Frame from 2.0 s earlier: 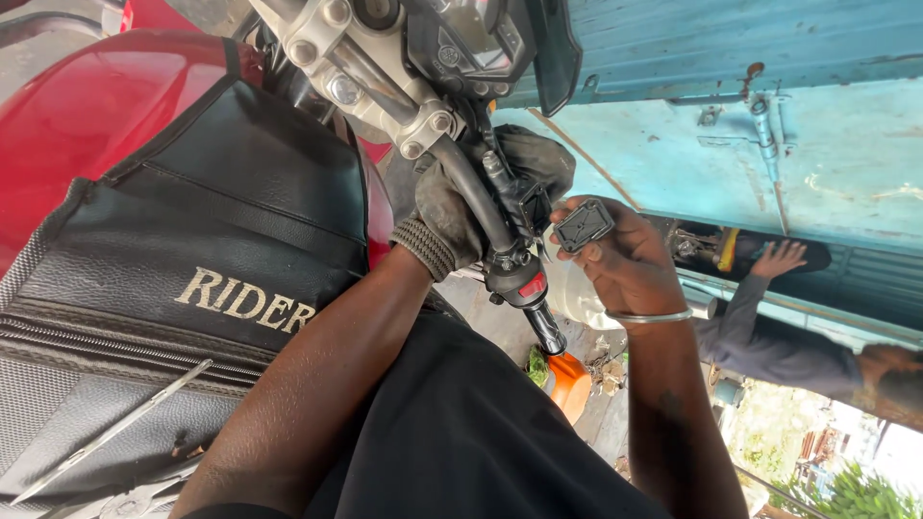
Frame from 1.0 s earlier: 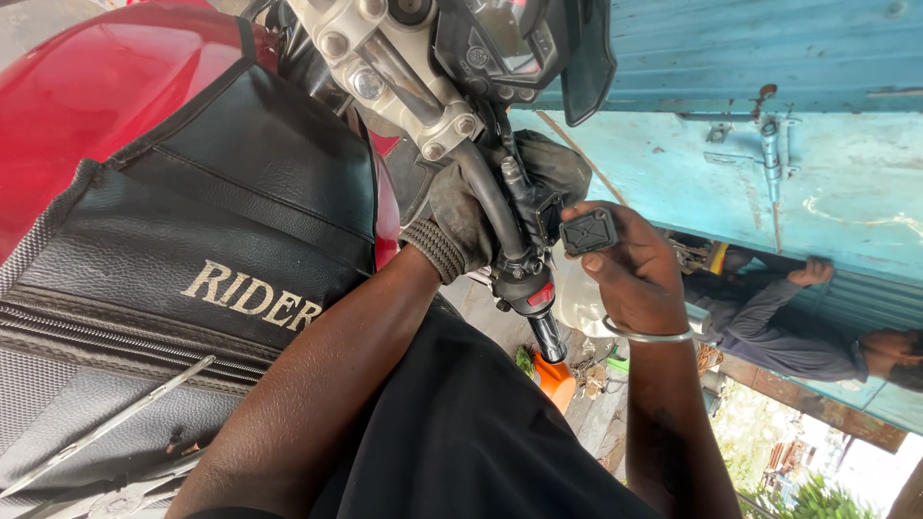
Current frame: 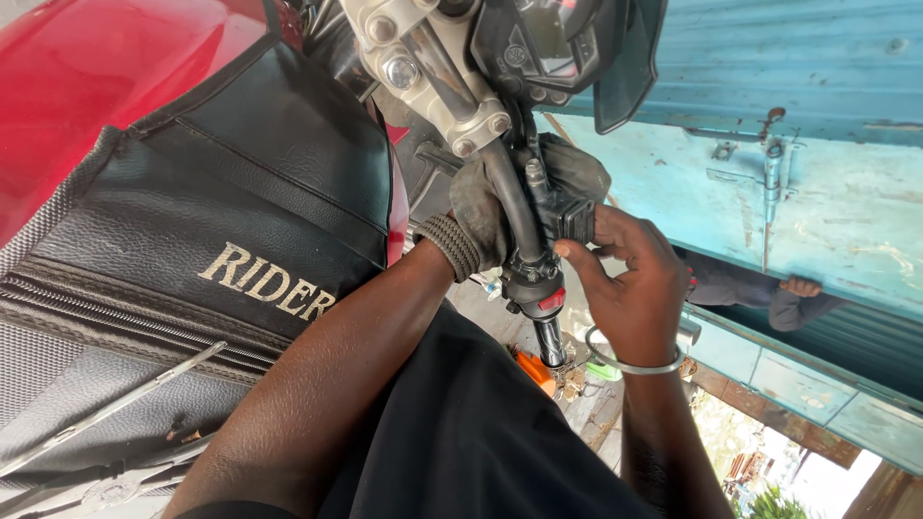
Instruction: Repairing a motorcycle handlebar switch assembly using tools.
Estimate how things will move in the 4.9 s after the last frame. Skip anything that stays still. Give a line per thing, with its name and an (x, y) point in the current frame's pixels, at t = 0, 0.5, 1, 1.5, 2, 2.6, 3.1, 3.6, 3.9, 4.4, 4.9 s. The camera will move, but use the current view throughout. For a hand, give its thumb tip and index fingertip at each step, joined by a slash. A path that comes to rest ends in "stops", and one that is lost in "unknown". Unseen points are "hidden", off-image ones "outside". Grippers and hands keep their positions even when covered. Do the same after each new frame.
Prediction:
black rectangular reservoir cover: (580, 222) (576, 224) (588, 224) (639, 258) (601, 259) (592, 257) (593, 263) (609, 272) (628, 280) stops
black rubber reservoir diaphragm: (575, 220) (575, 220) (575, 220) (575, 220) (575, 220) (575, 220) (584, 225) (588, 231) (599, 238) stops
left hand: (497, 144)/(528, 165) (506, 149)/(527, 164) (494, 142)/(534, 163) (507, 142)/(540, 168) (497, 141)/(532, 168) (513, 150)/(538, 171) (513, 149)/(539, 170) (516, 147)/(545, 168) (519, 146)/(540, 169) (508, 146)/(539, 171) (502, 153)/(542, 175)
right hand: (560, 244)/(597, 206) (558, 250)/(590, 209) (578, 251)/(598, 213) (622, 262)/(620, 255) (577, 243)/(591, 231) (576, 247)/(589, 238) (573, 247)/(593, 244) (592, 255)/(605, 253) (610, 264)/(620, 262) stops

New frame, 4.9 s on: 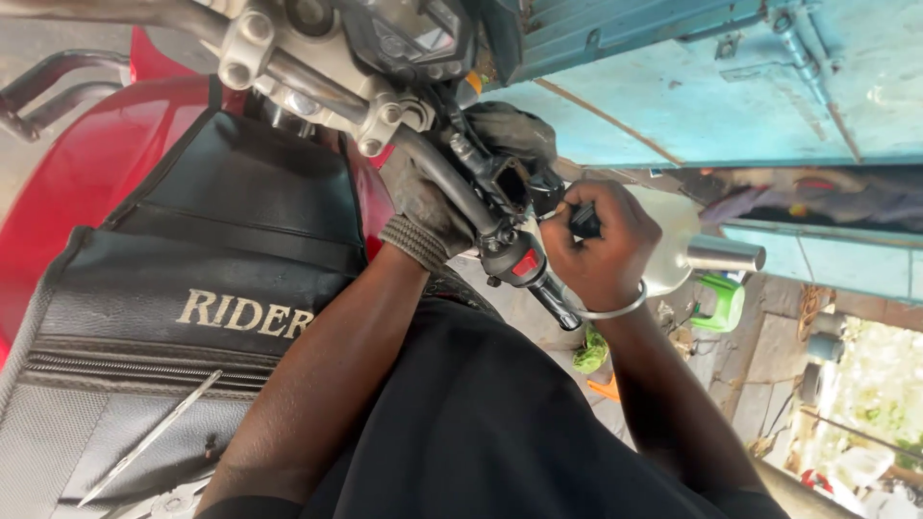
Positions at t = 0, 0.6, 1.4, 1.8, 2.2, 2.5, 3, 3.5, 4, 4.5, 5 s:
black rectangular reservoir cover: (584, 221) (595, 226) (593, 185) (580, 166) (554, 161) (590, 155) (611, 138) (612, 139) (627, 134) (603, 145) (582, 155)
black rubber reservoir diaphragm: (545, 189) (559, 192) (571, 159) (562, 133) (545, 125) (584, 120) (602, 100) (600, 98) (615, 92) (598, 105) (572, 119)
dark grey-green rag: (469, 164) (476, 166) (471, 175) (497, 171) (490, 168) (501, 176) (515, 190) (521, 219) (529, 188) (521, 188) (509, 182)
left hand: (435, 139)/(480, 143) (438, 136)/(487, 136) (432, 148)/(477, 141) (450, 134)/(492, 129) (429, 147)/(464, 132) (444, 159)/(472, 146) (501, 223)/(493, 197) (510, 214)/(513, 202) (452, 185)/(477, 178) (455, 203)/(473, 194) (455, 208)/(458, 165)
right hand: (568, 207)/(577, 198) (571, 213)/(582, 204) (593, 171)/(588, 161) (581, 146)/(577, 142) (561, 137)/(558, 133) (599, 133)/(598, 134) (617, 115)/(617, 113) (615, 111)/(618, 115) (631, 102)/(635, 107) (608, 116)/(609, 121) (586, 129)/(582, 135)

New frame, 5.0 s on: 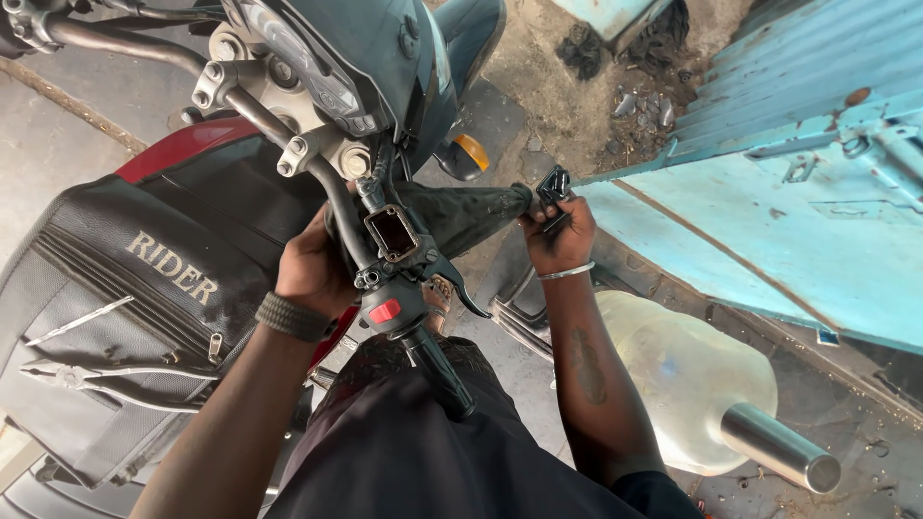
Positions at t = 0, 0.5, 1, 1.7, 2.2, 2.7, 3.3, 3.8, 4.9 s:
black rectangular reservoir cover: (555, 225) (537, 247) (521, 272) (528, 279) hidden hidden (480, 280) (478, 286) hidden
black rubber reservoir diaphragm: (554, 185) (533, 212) (514, 240) (521, 250) (453, 227) (459, 235) (469, 250) (463, 257) (512, 279)
dark grey-green rag: (433, 221) (416, 213) (406, 212) (324, 254) (315, 255) (300, 254) (284, 241) (276, 226) (240, 217)
left hand: (339, 219)/(362, 184) (335, 217)/(352, 209) (365, 244)/(367, 230) (276, 253)/(265, 248) (258, 252)/(242, 250) (234, 260)/(229, 251) (320, 282)/(249, 222) (321, 262)/(234, 177) (294, 370)/(284, 349)
right hand: (566, 199)/(558, 203) (542, 223)/(540, 216) (523, 252)/(522, 252) (533, 259)/(527, 256) (468, 238)/(460, 237) (476, 244)/(471, 247) (484, 258)/(472, 248) (478, 259)/(462, 256) (523, 289)/(518, 289)

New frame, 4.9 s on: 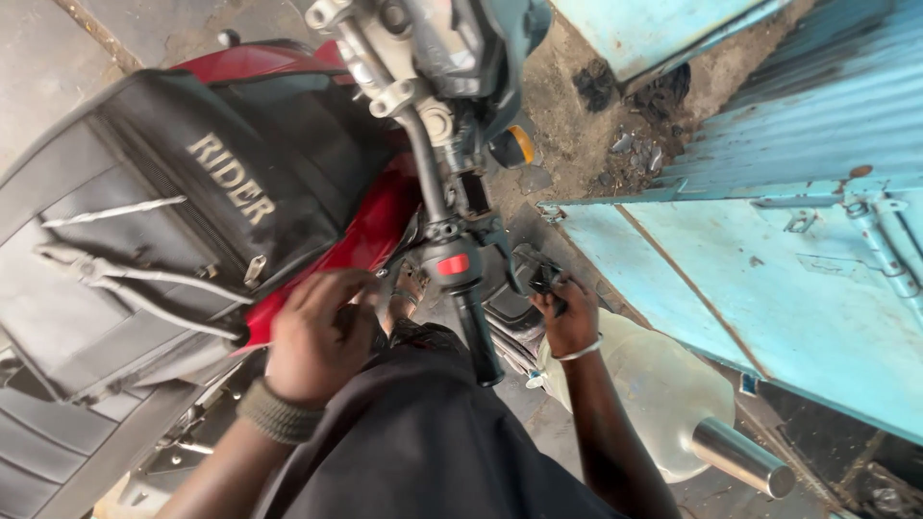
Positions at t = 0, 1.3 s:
black rubber reservoir diaphragm: (545, 278) (400, 406)
left hand: (371, 298)/(366, 275) (376, 399)/(406, 393)
right hand: (553, 290)/(549, 288) (412, 421)/(405, 422)

